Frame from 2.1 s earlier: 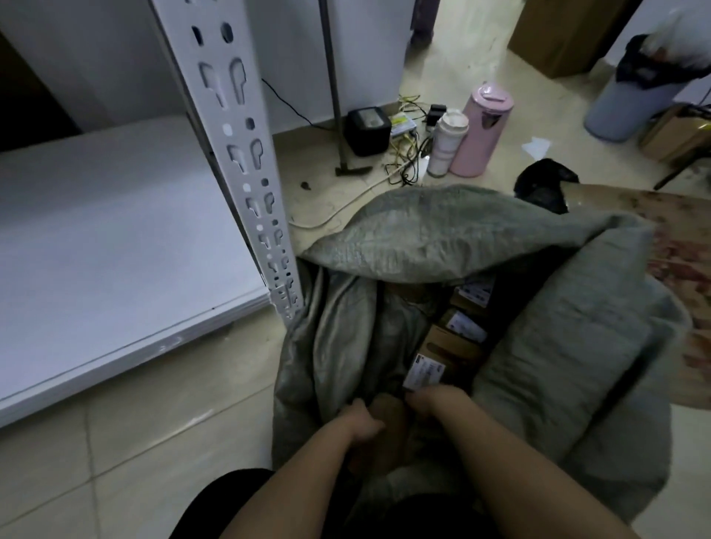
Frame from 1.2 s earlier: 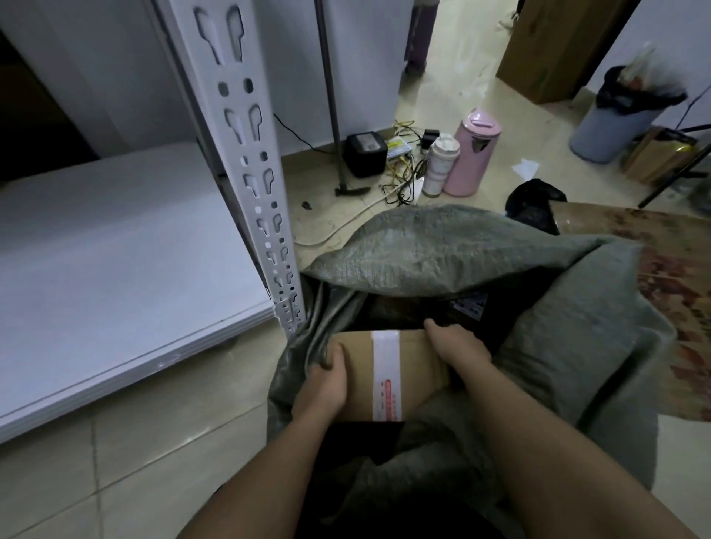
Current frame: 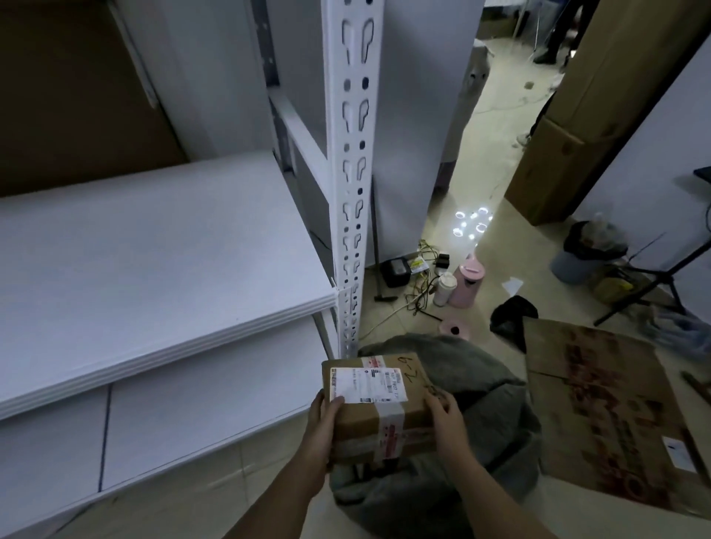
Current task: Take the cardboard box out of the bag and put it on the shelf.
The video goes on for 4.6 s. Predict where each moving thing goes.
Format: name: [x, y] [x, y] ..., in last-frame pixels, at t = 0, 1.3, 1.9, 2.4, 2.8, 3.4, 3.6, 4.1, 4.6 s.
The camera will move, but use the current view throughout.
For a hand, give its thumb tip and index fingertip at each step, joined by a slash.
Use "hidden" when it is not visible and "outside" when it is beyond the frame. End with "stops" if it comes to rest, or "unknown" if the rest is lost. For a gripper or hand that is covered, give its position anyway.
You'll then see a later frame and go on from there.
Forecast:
cardboard box with red and white tape: [378, 407] [218, 475] outside outside outside outside outside outside outside
left hand: [343, 395]/[335, 390] [142, 470]/[190, 498] outside outside outside outside outside outside outside
right hand: [426, 394]/[430, 388] [214, 428]/[237, 411] outside outside outside outside outside outside outside

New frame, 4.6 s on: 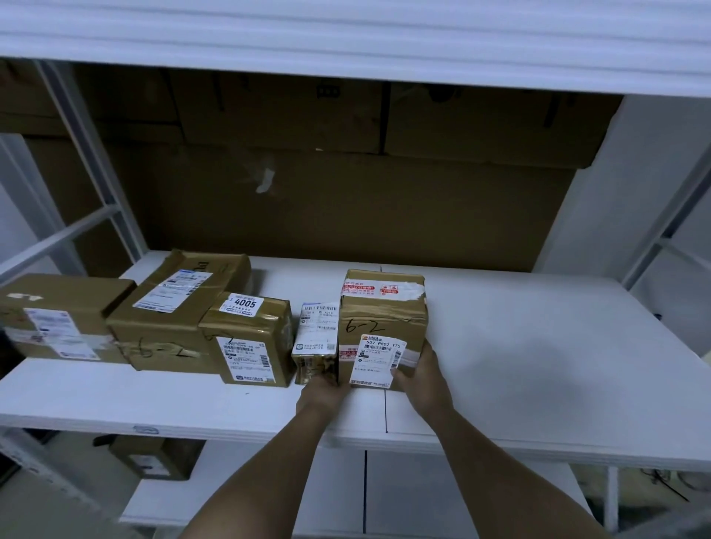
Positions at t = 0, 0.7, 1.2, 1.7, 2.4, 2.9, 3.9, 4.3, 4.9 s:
left hand: [349, 378]/[343, 393] [376, 410]/[373, 422] [529, 485]/[525, 498] outside outside outside outside outside outside
right hand: [390, 369]/[411, 335] [442, 403]/[443, 396] [593, 512]/[593, 524] outside outside outside outside unknown

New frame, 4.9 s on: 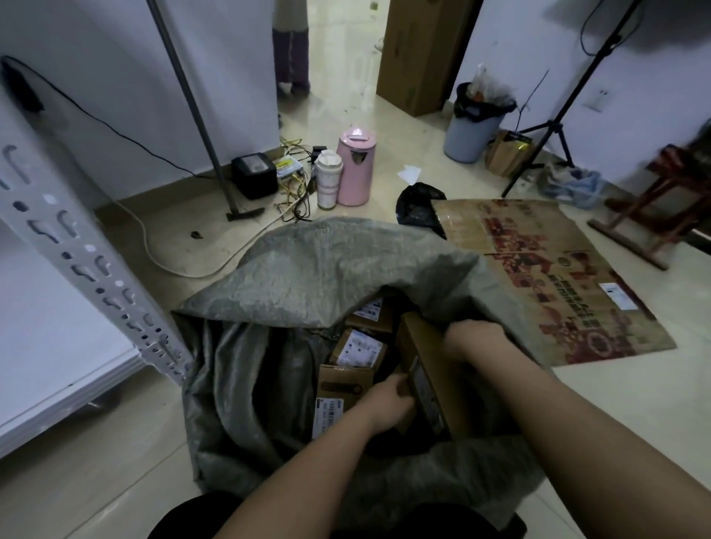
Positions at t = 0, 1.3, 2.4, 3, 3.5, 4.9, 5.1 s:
tall cardboard box: [433, 376] [388, 336] [268, 349] [270, 377] [259, 352] hidden hidden
left hand: [415, 391]/[408, 373] [352, 321]/[383, 332] [226, 348]/[229, 326] [277, 366]/[291, 373] [198, 348]/[293, 370] unknown
right hand: [448, 338]/[454, 348] [376, 264]/[387, 282] [319, 307]/[314, 323] [299, 310]/[318, 347] [259, 255]/[319, 341] unknown

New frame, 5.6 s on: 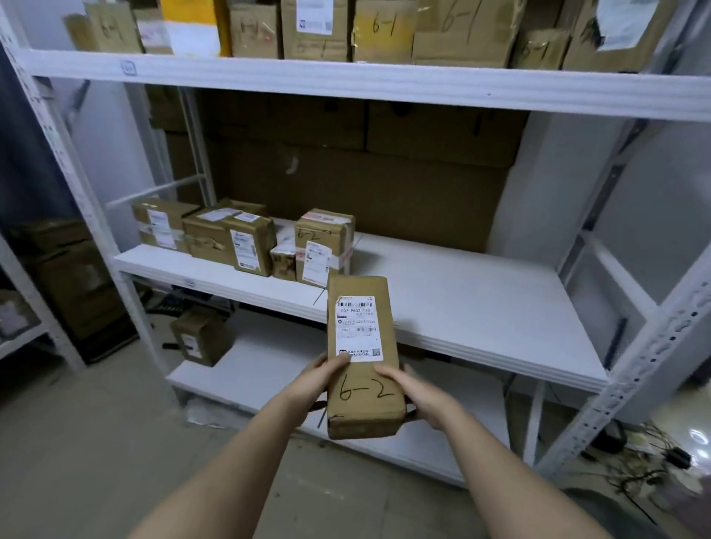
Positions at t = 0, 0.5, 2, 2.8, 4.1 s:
tall cardboard box: [362, 356] [359, 277] [368, 244] stops
left hand: [350, 353]/[344, 355] [348, 298]/[341, 275] [343, 290]/[343, 283] [341, 296]/[335, 289] [578, 503]/[575, 501]
right hand: [373, 363]/[382, 363] [357, 314]/[374, 291] [363, 288]/[385, 276] [366, 294]/[394, 285] outside

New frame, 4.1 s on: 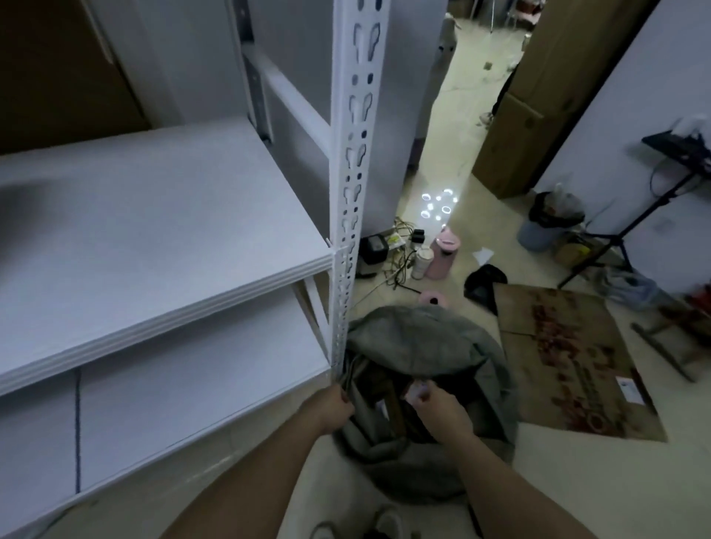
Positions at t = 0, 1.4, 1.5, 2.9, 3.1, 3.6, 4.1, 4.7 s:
flat cardboard box: [388, 409] [392, 398] [398, 402] [206, 466] [93, 519] outside outside outside
gray-green woven bag: [428, 400] [421, 401] [422, 398] [402, 448] [402, 448] hidden hidden hidden
left hand: [354, 400]/[350, 405] [377, 417]/[373, 404] [376, 413]/[371, 399] [101, 529]/[93, 528] outside outside outside outside
right hand: [418, 397]/[418, 407] [404, 395]/[405, 392] [411, 391]/[409, 387] [244, 434]/[261, 415] [127, 482]/[172, 446] outside outside outside

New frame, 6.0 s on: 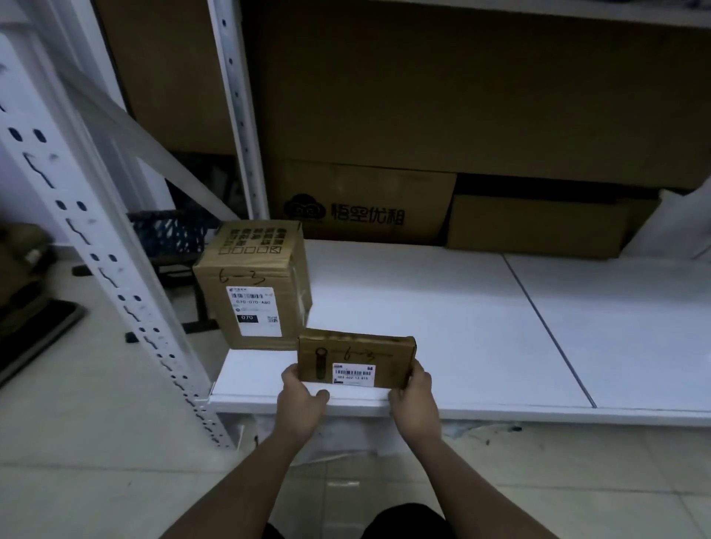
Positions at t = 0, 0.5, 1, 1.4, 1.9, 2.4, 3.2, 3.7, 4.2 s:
flat cardboard box: [355, 360] [363, 341] [361, 332] [357, 331] [358, 331] [357, 331] [357, 324] stops
left hand: [320, 395]/[297, 370] [320, 370]/[307, 350] [322, 366]/[306, 339] [328, 362]/[301, 345] [337, 359]/[310, 338] [330, 365]/[305, 346] [341, 372]/[339, 383] unknown
right hand: [398, 392]/[401, 362] [393, 365]/[403, 341] [390, 358]/[400, 335] [382, 361]/[398, 330] [385, 345]/[398, 326] [390, 355]/[404, 331] [421, 379]/[421, 391] outside unknown

